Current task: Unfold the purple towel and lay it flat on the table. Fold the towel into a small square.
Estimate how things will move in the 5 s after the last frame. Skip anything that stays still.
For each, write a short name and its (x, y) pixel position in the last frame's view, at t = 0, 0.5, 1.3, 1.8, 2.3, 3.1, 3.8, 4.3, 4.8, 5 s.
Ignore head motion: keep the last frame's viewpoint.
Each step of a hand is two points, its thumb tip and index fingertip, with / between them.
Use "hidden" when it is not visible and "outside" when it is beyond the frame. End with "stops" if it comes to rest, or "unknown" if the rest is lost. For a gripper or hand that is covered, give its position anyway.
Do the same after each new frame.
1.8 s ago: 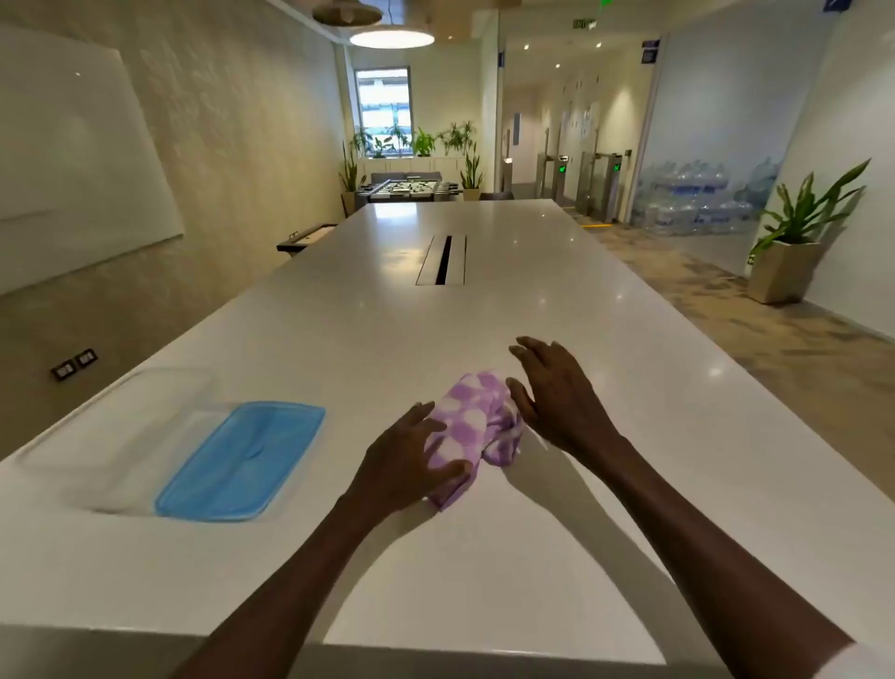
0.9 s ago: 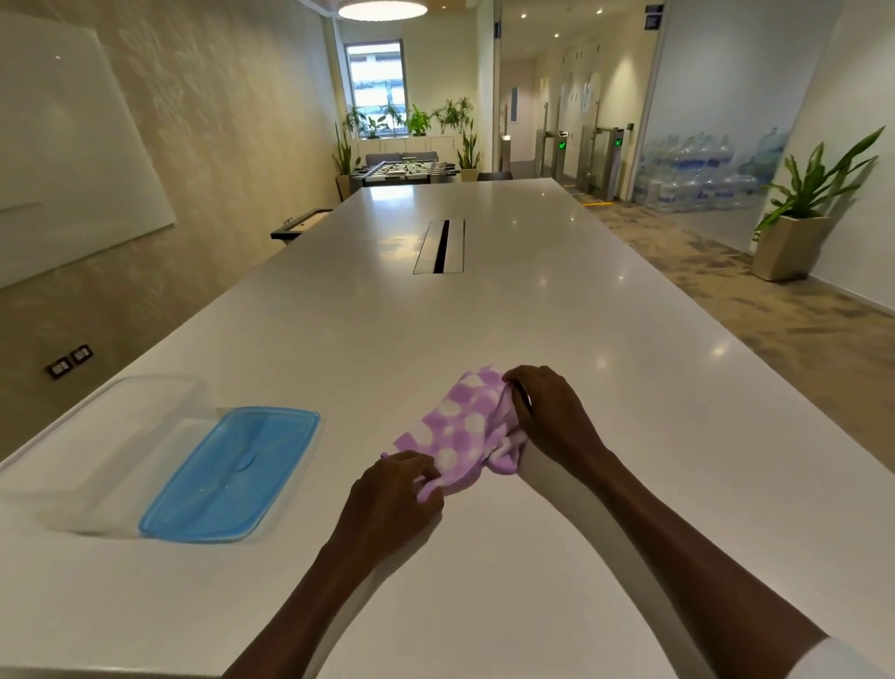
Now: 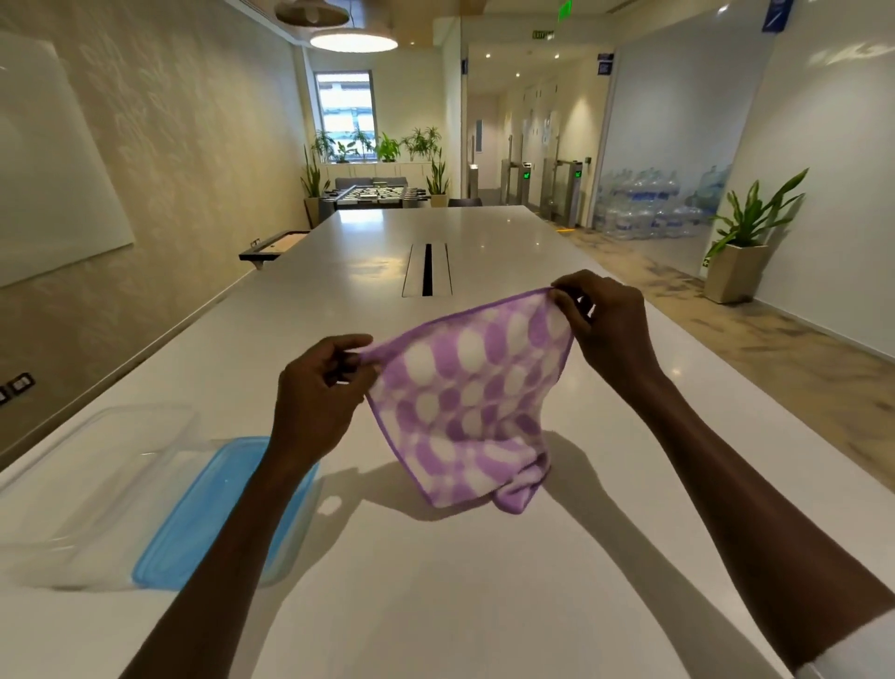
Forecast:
purple and white patterned towel: (468, 399) (474, 339) (463, 292) (450, 365) (447, 405) (448, 396) (447, 408) (449, 415) (475, 428) (488, 443)
left hand: (375, 367)/(372, 342) (336, 218)/(340, 207) (314, 128)/(315, 120) (368, 239)/(362, 242) (392, 321)/(375, 323) (458, 472)/(452, 459) (399, 467)/(409, 462) (395, 474)/(401, 473) (400, 434)/(399, 442) (400, 417)/(399, 428)
right hand: (556, 290)/(555, 287) (596, 180)/(595, 173) (589, 109)/(591, 110) (518, 236)/(524, 239) (493, 332)/(508, 308) (511, 481)/(505, 463) (524, 474)/(524, 464) (534, 489)/(525, 480) (575, 429)/(570, 441) (578, 406)/(566, 421)

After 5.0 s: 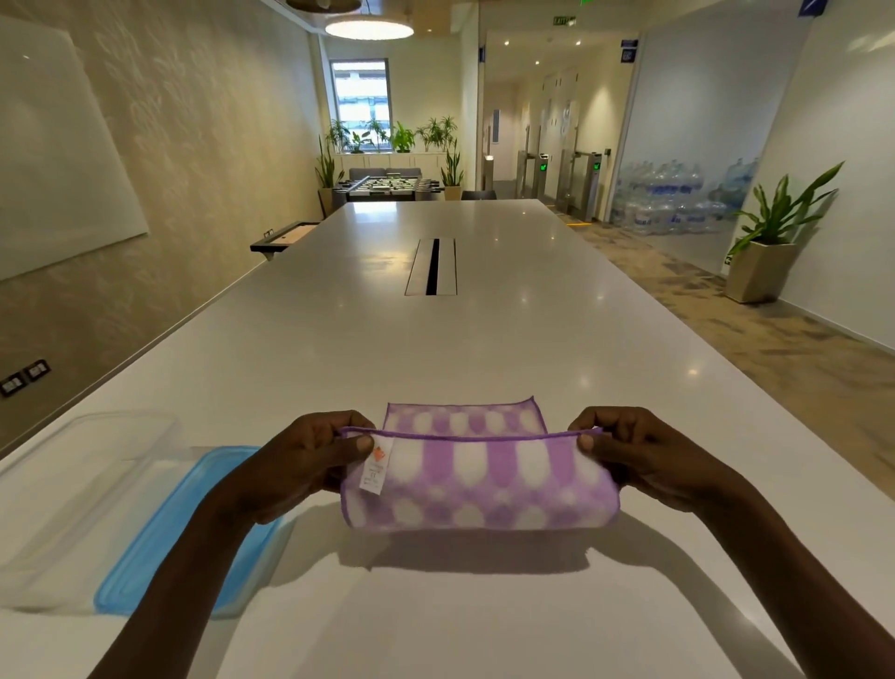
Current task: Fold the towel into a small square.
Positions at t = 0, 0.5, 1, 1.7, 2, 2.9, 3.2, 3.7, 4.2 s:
purple and white patterned towel: (475, 473) (472, 460) (466, 467) (460, 463) (460, 463) (460, 463) (464, 468) (448, 466) (419, 455)
left hand: (373, 447)/(378, 453) (394, 398)/(399, 405) (400, 409)/(395, 414) (455, 438)/(443, 410) (447, 429)/(441, 399) (470, 457)/(451, 429) (472, 462)/(450, 431) (485, 412)/(497, 435) (433, 372)/(430, 376)
right hand: (578, 437)/(566, 448) (537, 389)/(533, 400) (528, 402)/(530, 407) (470, 446)/(480, 411) (464, 453)/(475, 413) (530, 487)/(563, 483) (543, 496)/(573, 502) (518, 442)/(521, 450) (418, 480)/(424, 470)

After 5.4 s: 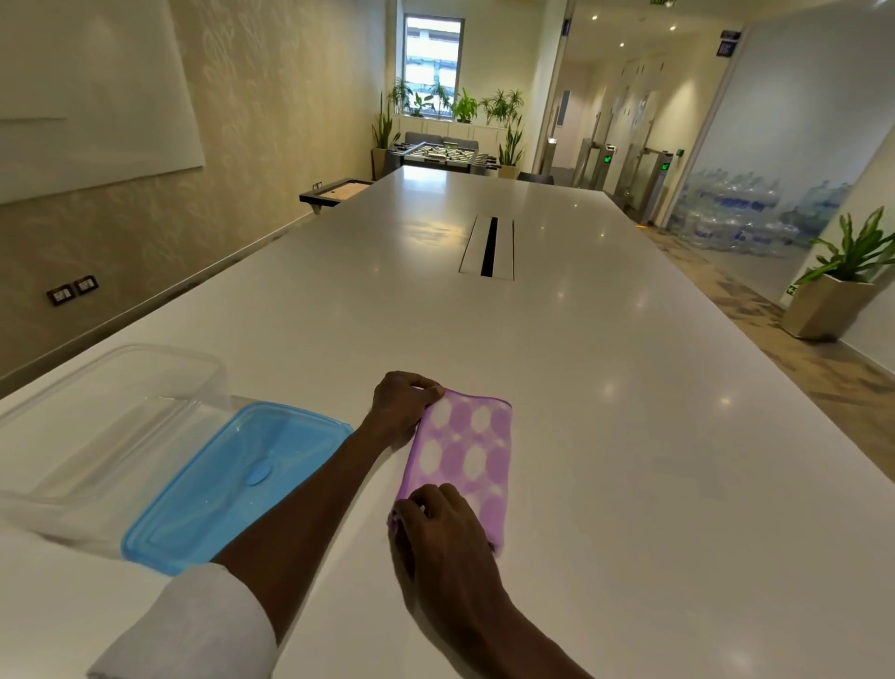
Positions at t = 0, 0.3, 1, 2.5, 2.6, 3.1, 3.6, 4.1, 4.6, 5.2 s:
purple and white patterned towel: (457, 462) (459, 465) (460, 467) (458, 495) (463, 501) (495, 499) (496, 505) (485, 505) (481, 502) (476, 500)
left hand: (445, 390)/(442, 393) (446, 395)/(439, 396) (484, 414)/(497, 409) (504, 469)/(505, 427) (503, 478)/(505, 435) (457, 438)/(491, 459) (468, 495)/(480, 482) (450, 453)/(438, 493) (437, 447)/(425, 483) (445, 449)/(427, 442)
right hand: (392, 544)/(399, 528) (390, 536)/(398, 537) (418, 505)/(453, 458) (505, 546)/(494, 531) (514, 543)/(500, 515) (547, 495)/(533, 489) (545, 496)/(540, 477) (539, 461)/(536, 471) (519, 457)/(519, 465) (513, 452)/(513, 436)

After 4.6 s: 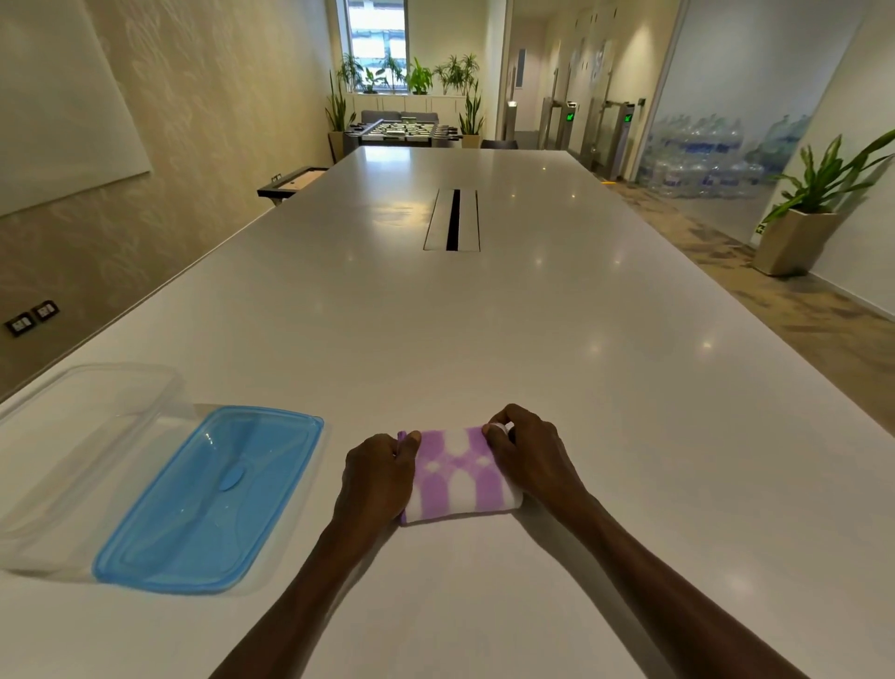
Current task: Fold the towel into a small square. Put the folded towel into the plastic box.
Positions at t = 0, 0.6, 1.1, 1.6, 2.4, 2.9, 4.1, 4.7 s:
purple and white patterned towel: (456, 475) (448, 473) (447, 480) (447, 480) (466, 493) (473, 470) (381, 425) (83, 390)
left hand: (408, 427)/(401, 464) (414, 428)/(398, 424) (449, 456)/(442, 425) (445, 463)/(431, 417) (442, 450)/(397, 413) (461, 459)/(432, 460) (359, 408)/(362, 417) (94, 364)/(96, 373)
right hand: (492, 426)/(492, 433) (481, 422)/(481, 406) (451, 461)/(443, 430) (457, 465)/(450, 436) (461, 470)/(485, 446) (492, 457)/(522, 476) (417, 417)/(416, 426) (145, 385)/(200, 345)

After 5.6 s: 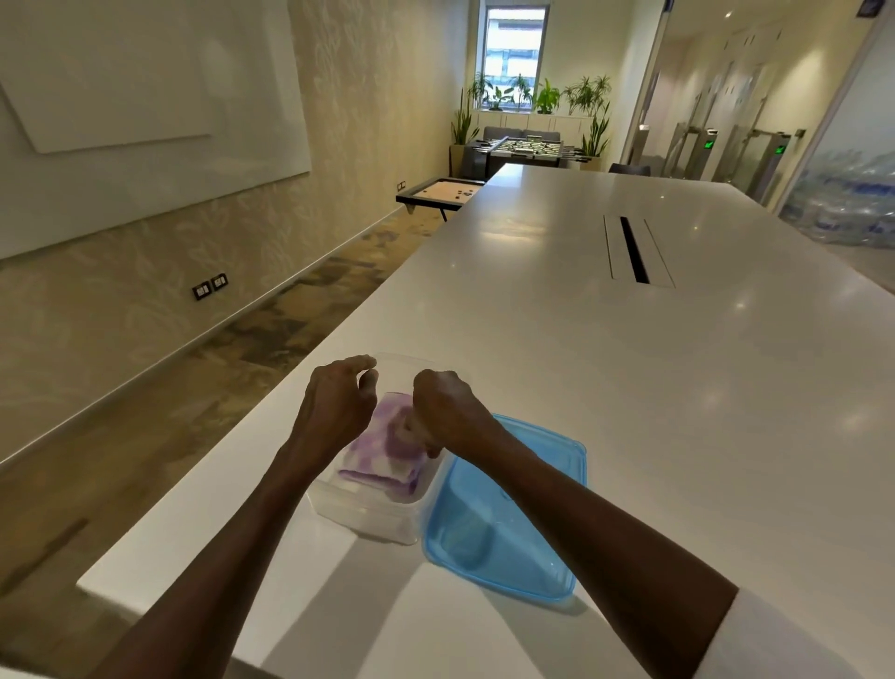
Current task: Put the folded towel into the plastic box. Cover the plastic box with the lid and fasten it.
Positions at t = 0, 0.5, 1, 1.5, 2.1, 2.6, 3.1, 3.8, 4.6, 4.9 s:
blue plastic lid: (506, 504) (506, 504) (506, 504) (506, 504) (537, 504) (628, 438) (592, 398) (453, 396) (385, 415) (387, 418)
left hand: (368, 372)/(371, 362) (369, 373)/(372, 362) (439, 359)/(440, 344) (533, 424)/(529, 425) (530, 455)/(521, 481) (544, 422)/(555, 437) (523, 378)/(540, 394) (406, 347)/(399, 373) (334, 371)/(336, 406) (338, 375)/(334, 406)
right hand: (421, 400)/(421, 410) (385, 439)/(400, 435) (522, 389)/(517, 396) (578, 469)/(605, 471) (601, 492)/(614, 494) (697, 426)/(703, 442) (686, 421)/(690, 417) (517, 421)/(535, 401) (438, 440)/(458, 412) (438, 438)/(456, 412)

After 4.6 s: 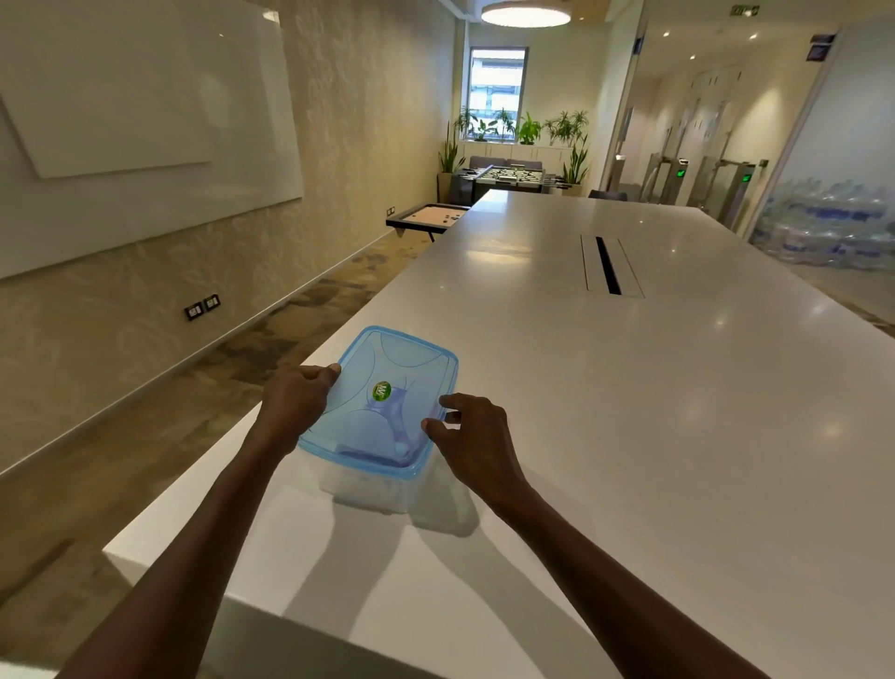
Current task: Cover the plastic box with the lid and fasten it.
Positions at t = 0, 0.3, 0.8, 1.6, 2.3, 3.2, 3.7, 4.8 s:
left hand: (337, 361)/(338, 393) (340, 365)/(336, 392) (340, 367)/(336, 400) (339, 373)/(325, 406) (375, 339)/(365, 368) (370, 340)/(360, 354) stops
right hand: (428, 417)/(446, 396) (428, 416)/(444, 396) (430, 423)/(457, 409) (432, 417)/(435, 435) (431, 418)/(443, 426) (442, 377)/(454, 398) (444, 362)/(453, 375) (402, 448)/(437, 429)

